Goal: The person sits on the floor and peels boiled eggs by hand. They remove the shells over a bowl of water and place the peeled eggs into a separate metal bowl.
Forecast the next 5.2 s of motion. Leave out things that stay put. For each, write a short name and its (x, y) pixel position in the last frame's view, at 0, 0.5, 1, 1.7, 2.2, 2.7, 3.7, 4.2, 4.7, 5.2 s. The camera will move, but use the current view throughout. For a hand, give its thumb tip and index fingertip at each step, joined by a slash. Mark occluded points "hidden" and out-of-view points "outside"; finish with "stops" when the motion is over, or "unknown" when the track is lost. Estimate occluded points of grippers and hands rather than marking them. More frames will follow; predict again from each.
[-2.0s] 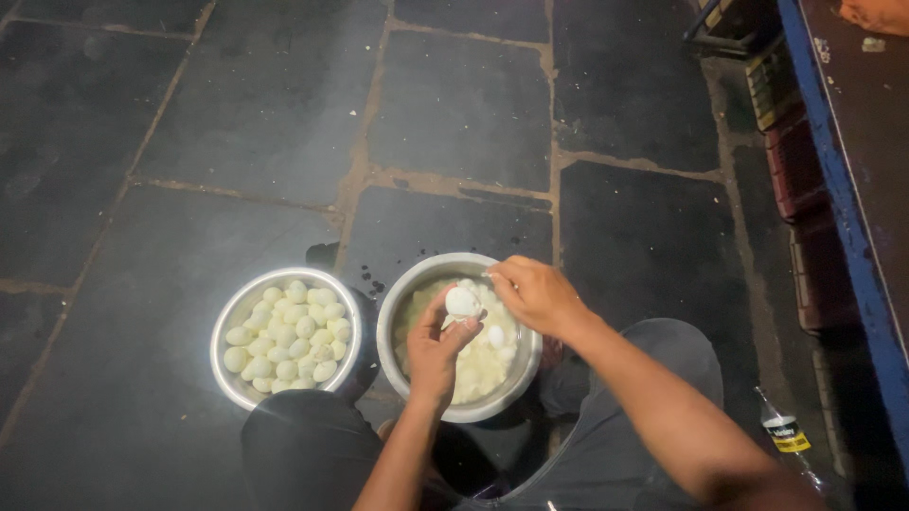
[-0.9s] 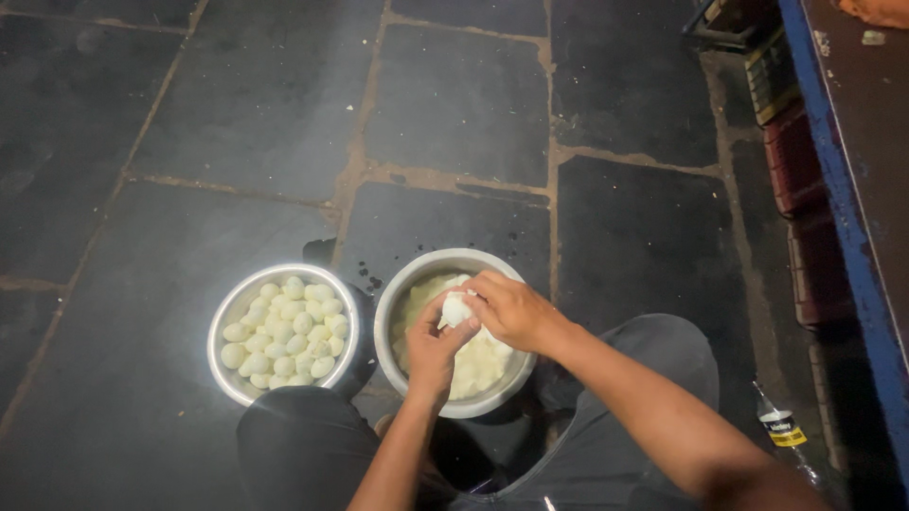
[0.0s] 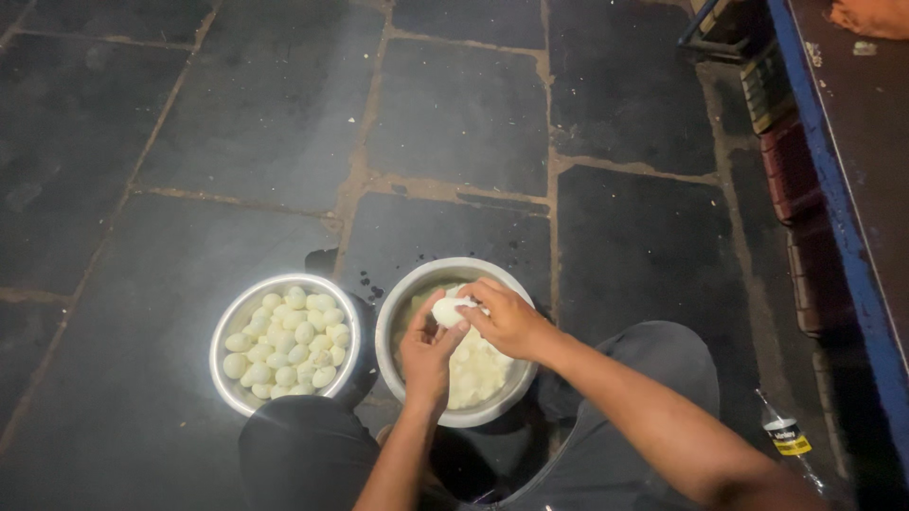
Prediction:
white boiled egg: (449, 311) (454, 311) (454, 311) (466, 330) hidden hidden (376, 308) (290, 320) hidden hidden
left hand: (466, 325)/(446, 291) (470, 327)/(451, 295) (464, 322)/(448, 293) (449, 305)/(437, 291) (435, 313)/(420, 315) (447, 314)/(439, 316) (470, 357)/(466, 358) (466, 344)/(459, 348) (448, 329)/(446, 329) (462, 333)/(461, 314)
right hand: (466, 308)/(463, 298) (469, 296)/(469, 293) (476, 295)/(483, 287) (451, 317)/(446, 323) (485, 351)/(486, 346) (483, 368)/(485, 369) (380, 290)/(367, 289) (394, 293)/(388, 288) (464, 350)/(454, 330) (453, 336)/(463, 338)

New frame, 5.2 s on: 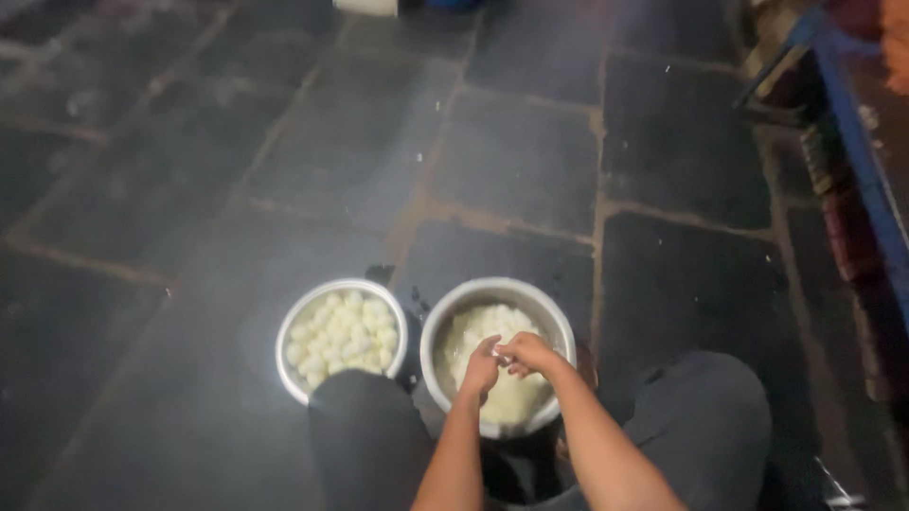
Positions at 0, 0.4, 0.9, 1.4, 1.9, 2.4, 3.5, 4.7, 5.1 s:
white boiled egg: (498, 352) (494, 330) (516, 342) (501, 334) (507, 335) (510, 336) (512, 321) (506, 331) (509, 330)
left hand: (501, 347)/(501, 330) (472, 308)/(499, 329) (507, 337)/(516, 326) (497, 333)/(496, 327) (499, 338)/(502, 324) (504, 340)/(501, 323) (506, 335)/(504, 316) (509, 336)/(500, 318) (519, 341)/(503, 318)
right hand: (493, 349)/(502, 353) (504, 359)/(492, 325) (507, 361)/(515, 331) (511, 340)/(509, 329) (529, 322)/(530, 322) (526, 323)/(525, 315) (523, 309)/(521, 309) (519, 320)/(528, 313) (519, 325)/(527, 314)

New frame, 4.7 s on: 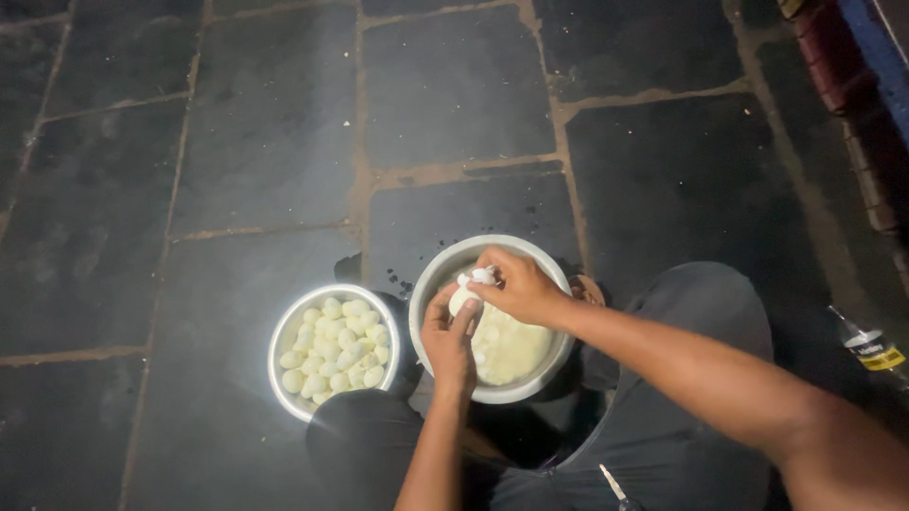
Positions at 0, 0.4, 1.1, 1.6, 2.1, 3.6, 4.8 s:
white boiled egg: (464, 301) (466, 301) (459, 300) (473, 301) hidden (393, 289) hidden
left hand: (469, 304)/(456, 286) (482, 307)/(458, 287) (469, 302)/(447, 285) (482, 310)/(459, 283) (455, 322)/(440, 319) (465, 313)/(466, 314) (472, 299)/(482, 293)
right hand: (473, 287)/(481, 275) (473, 293)/(479, 277) (473, 286)/(470, 279) (486, 280)/(477, 285) (521, 345)/(523, 338) (394, 275)/(393, 287) (477, 300)/(470, 296)

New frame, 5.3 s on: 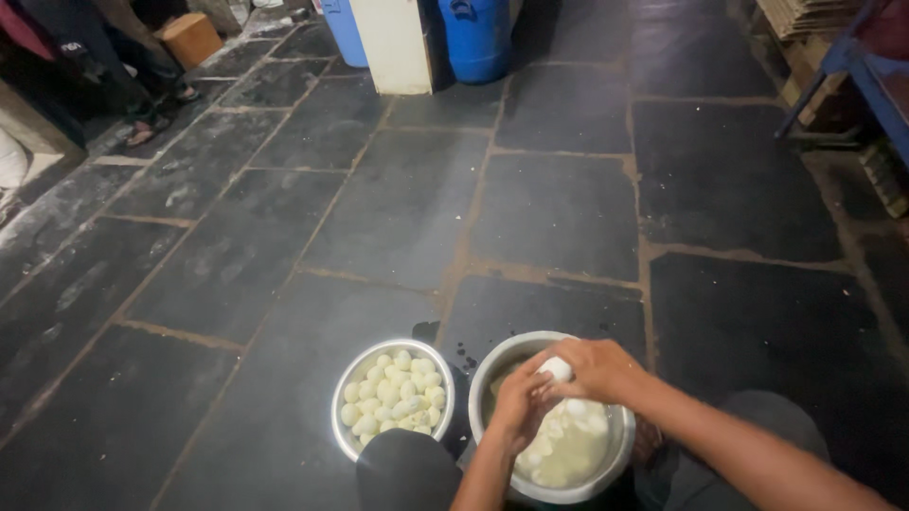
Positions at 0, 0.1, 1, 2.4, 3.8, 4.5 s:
white boiled egg: (555, 370) (555, 377) (537, 370) (529, 360) (539, 371) (531, 361)
left hand: (542, 368)/(558, 356) (544, 373)/(556, 359) (532, 372)/(537, 360) (512, 365)/(525, 352) (550, 377)/(537, 356) (518, 365)/(529, 352)
right hand: (552, 390)/(547, 359) (552, 391)/(546, 361) (550, 364)/(548, 356) (559, 353)/(557, 340) (553, 361)/(556, 357) (541, 374)/(535, 350)

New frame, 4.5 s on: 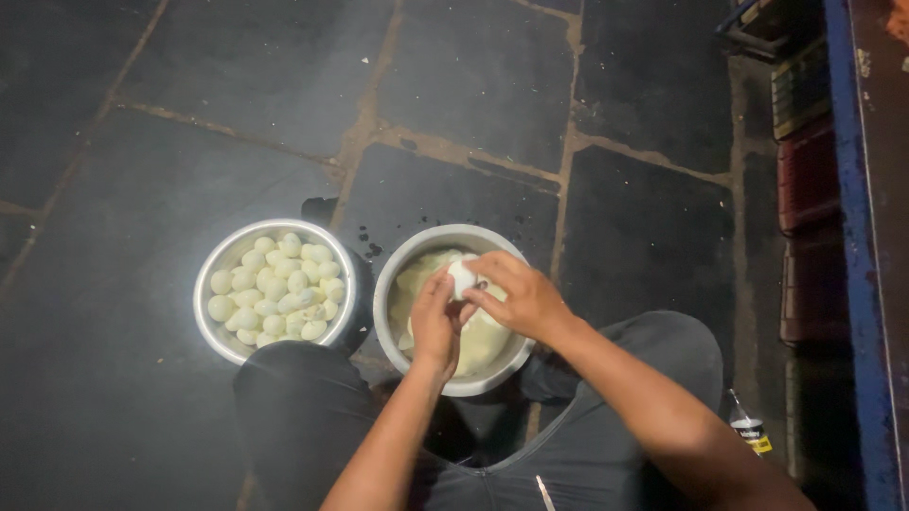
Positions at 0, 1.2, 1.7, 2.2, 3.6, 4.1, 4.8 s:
white boiled egg: (462, 278) (481, 291) (483, 334) (485, 364) hidden hidden hidden
white boiled egg: hidden hidden hidden hidden (427, 266) (479, 273) (466, 302)
left hand: (445, 279)/(457, 265) (464, 283)/(443, 254) (414, 278)/(410, 274) (446, 276)/(444, 262) (398, 251)/(431, 265) (462, 267)/(470, 249) (462, 303)/(460, 283)
right hand: (473, 297)/(471, 268) (479, 272)/(469, 276) (470, 360)/(469, 356) (476, 360)/(480, 358) (406, 228)/(398, 212) (467, 287)/(464, 250) (483, 306)/(477, 290)

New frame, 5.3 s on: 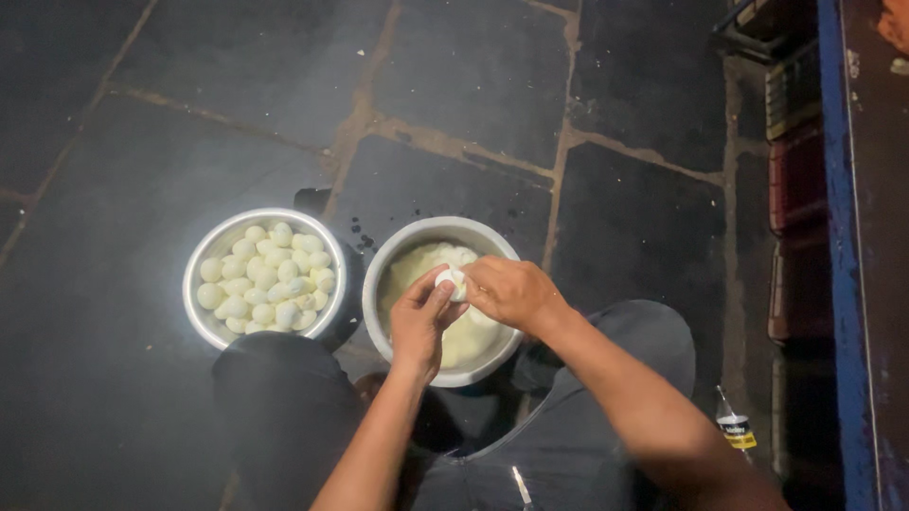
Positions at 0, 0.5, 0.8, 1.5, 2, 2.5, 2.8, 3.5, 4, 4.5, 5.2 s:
left hand: (447, 285)/(448, 269) (447, 288)/(452, 264) (444, 286)/(444, 261) (448, 287)/(446, 263) (443, 289)/(445, 262) (471, 306)/(449, 256) (472, 309)/(453, 261) (470, 300)/(447, 271) (474, 302)/(456, 277) (443, 284)/(465, 287) (440, 281)/(460, 284)
right hand: (465, 285)/(465, 275) (489, 255)/(482, 256) (483, 274)/(475, 257) (477, 282)/(468, 267) (475, 281)/(474, 272) (478, 278)/(477, 271) (475, 280)/(474, 270) (474, 280)/(469, 272) (474, 281)/(469, 270) (470, 283)/(466, 272) (467, 283)/(463, 280)

